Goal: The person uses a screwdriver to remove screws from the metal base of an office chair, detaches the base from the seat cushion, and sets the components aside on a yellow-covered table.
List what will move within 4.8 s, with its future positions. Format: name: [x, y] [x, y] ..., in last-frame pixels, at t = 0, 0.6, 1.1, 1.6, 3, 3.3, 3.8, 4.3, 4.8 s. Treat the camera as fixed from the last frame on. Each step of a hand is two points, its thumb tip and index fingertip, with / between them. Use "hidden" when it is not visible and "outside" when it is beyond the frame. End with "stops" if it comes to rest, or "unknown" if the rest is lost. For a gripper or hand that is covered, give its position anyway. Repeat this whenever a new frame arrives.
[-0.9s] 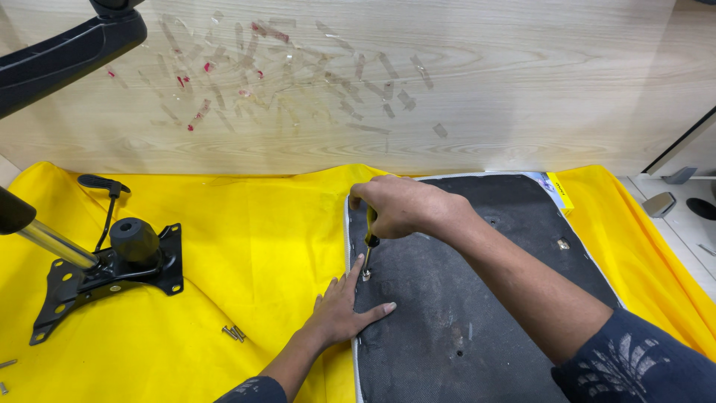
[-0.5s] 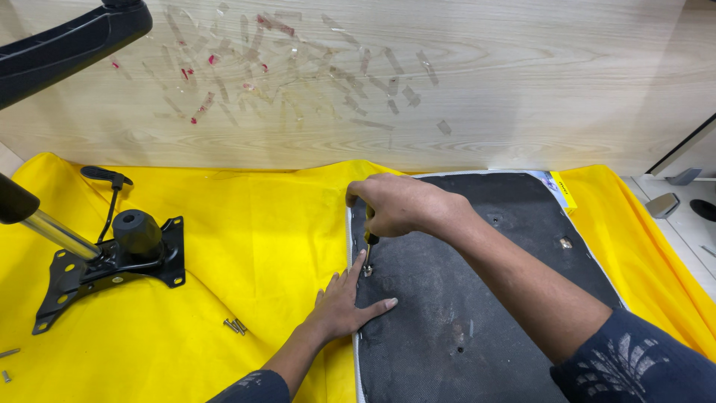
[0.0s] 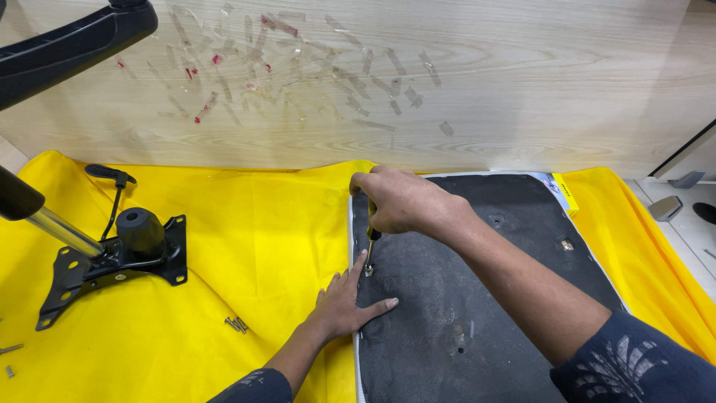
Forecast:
right hand: [380, 221]/[364, 194] [370, 231]/[367, 198] [355, 222]/[373, 209] [363, 218]/[380, 204] [370, 237]/[368, 202] [358, 218]/[376, 218] [357, 219]/[374, 207] [358, 214]/[382, 217] [366, 237]/[382, 212]

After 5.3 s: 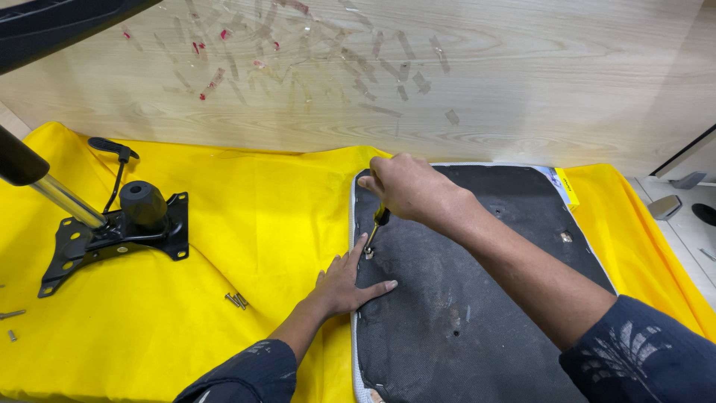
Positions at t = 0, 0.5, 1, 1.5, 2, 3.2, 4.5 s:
right hand: [364, 186]/[386, 186] [372, 195]/[388, 186] [357, 211]/[362, 177] [379, 219]/[343, 187] [367, 195]/[366, 185] [354, 188]/[383, 191] [353, 206]/[366, 178]

